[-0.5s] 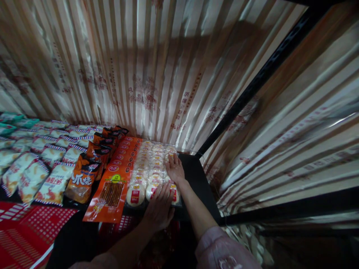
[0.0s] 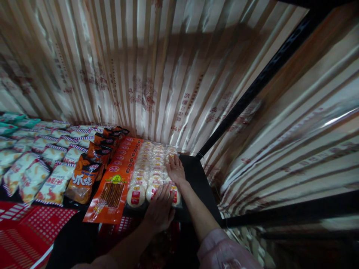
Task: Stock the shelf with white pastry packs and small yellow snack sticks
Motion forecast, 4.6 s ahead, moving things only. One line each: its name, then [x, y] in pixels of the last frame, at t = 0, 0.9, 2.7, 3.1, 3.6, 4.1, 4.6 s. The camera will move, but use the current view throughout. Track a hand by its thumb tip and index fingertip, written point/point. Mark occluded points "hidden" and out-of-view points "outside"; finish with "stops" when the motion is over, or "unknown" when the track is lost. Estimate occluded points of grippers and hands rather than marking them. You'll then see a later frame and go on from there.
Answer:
right hand: [167, 163]/[170, 157] [166, 156]/[169, 151] [167, 152]/[170, 147] [154, 149]/[157, 144] [151, 150]/[155, 146] unknown

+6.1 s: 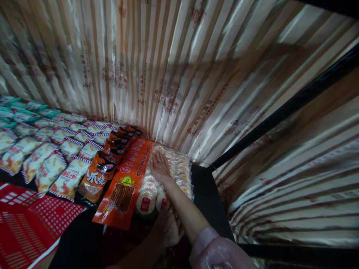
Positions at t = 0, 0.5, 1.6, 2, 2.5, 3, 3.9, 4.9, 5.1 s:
right hand: [149, 161]/[153, 153] [151, 158]/[155, 151] [153, 150]/[157, 146] [155, 158]/[156, 151] [162, 185]/[158, 175] [187, 217]/[189, 202] [181, 218]/[187, 204] [183, 219]/[190, 206] [183, 219]/[191, 206]

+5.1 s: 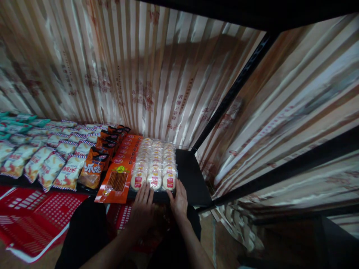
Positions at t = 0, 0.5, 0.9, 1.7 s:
left hand: [153, 203]/[153, 189] [155, 203]/[155, 190] [155, 204]/[156, 190] [154, 214]/[159, 203]

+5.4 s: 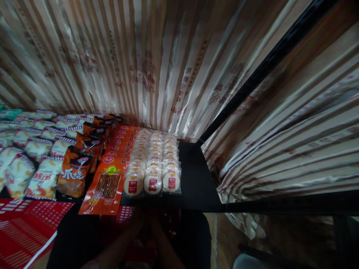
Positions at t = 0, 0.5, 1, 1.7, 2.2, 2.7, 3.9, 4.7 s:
small yellow snack stick pack: hidden hidden hidden hidden hidden [136, 233] [147, 216] [174, 211]
right hand: [143, 205]/[144, 204] [143, 207]/[142, 206] [140, 214]/[139, 214] unknown

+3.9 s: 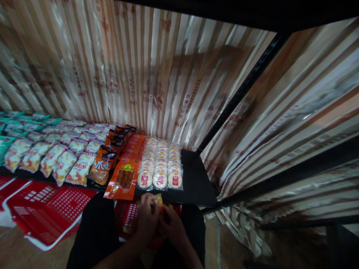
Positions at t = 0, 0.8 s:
small yellow snack stick pack: [157, 202] [178, 199]
left hand: [156, 202]/[157, 200] [174, 197]/[177, 194]
right hand: [159, 216]/[158, 206] [178, 208]/[177, 199]

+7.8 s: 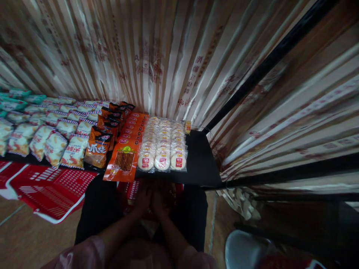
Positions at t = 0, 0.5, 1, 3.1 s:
right hand: [145, 189]/[146, 185] [143, 200]/[138, 197] unknown

